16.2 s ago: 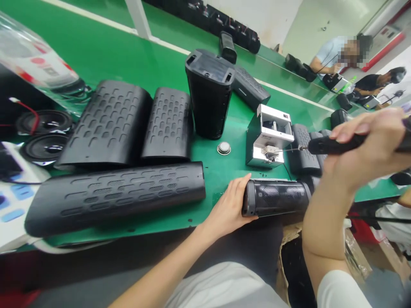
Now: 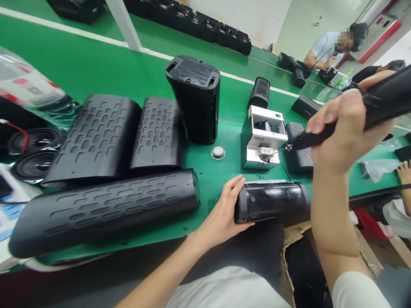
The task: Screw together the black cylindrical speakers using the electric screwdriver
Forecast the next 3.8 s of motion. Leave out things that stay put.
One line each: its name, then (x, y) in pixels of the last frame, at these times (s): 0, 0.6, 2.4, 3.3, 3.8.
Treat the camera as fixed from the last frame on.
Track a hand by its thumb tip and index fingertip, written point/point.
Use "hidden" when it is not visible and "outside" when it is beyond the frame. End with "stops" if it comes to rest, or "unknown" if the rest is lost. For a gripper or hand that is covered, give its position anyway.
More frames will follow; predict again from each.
black electric screwdriver: (363, 110) (340, 96) (325, 121) (328, 126) (324, 115)
left hand: (249, 220)/(247, 180) (251, 222)/(239, 173) (253, 222)/(244, 178) stops
right hand: (350, 95)/(358, 86) (333, 81)/(337, 71) (324, 87)/(329, 81) (332, 94)/(342, 88) (326, 82)/(334, 84)

